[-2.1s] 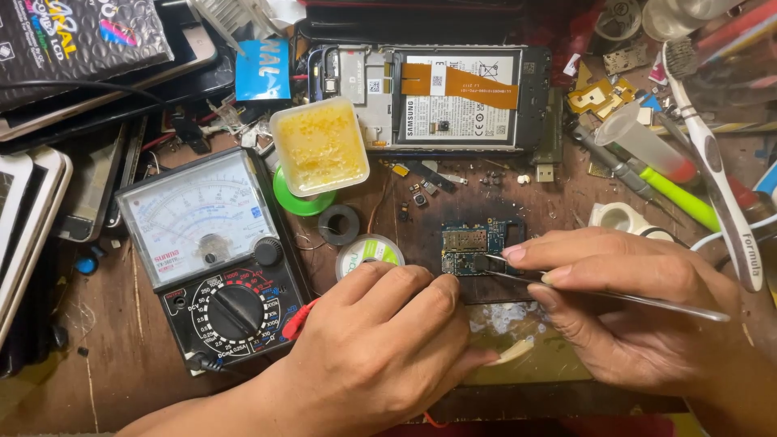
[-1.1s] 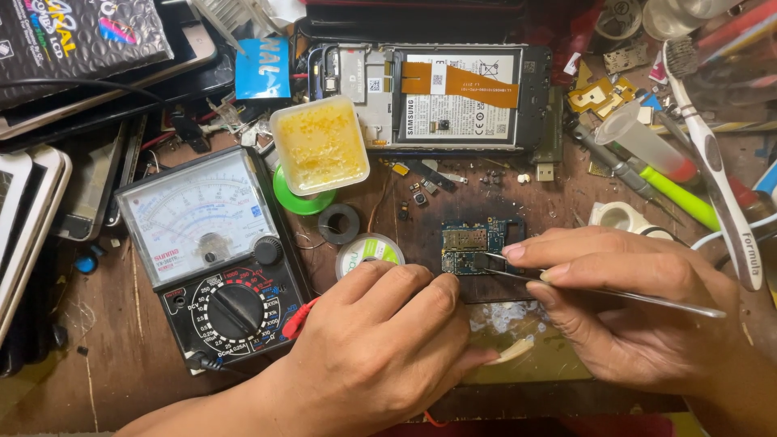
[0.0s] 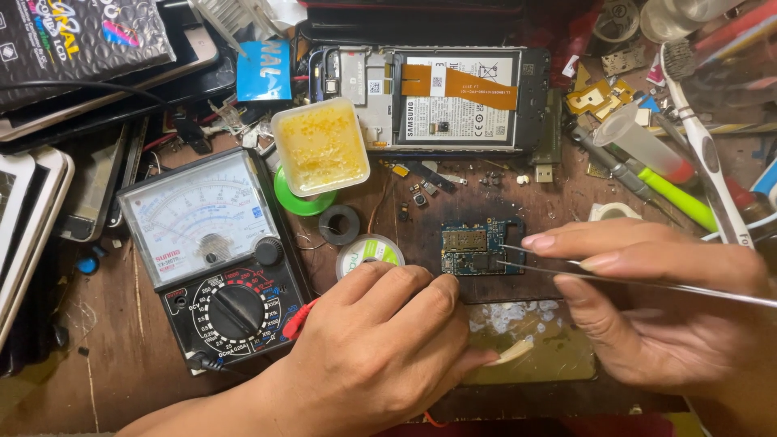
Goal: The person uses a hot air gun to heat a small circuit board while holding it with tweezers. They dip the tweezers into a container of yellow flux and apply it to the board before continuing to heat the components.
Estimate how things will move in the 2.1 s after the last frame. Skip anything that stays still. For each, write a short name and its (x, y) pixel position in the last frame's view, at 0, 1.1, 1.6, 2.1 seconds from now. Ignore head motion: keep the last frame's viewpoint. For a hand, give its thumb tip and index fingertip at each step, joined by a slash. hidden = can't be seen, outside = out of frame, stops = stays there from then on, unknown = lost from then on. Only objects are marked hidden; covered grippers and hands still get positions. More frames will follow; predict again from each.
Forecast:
metal tweezers: (637, 284) (733, 234) (748, 231) (684, 280)
right hand: (569, 284)/(599, 258) (655, 245)/(690, 216) (669, 242)/(699, 210) (685, 281)/(661, 254)

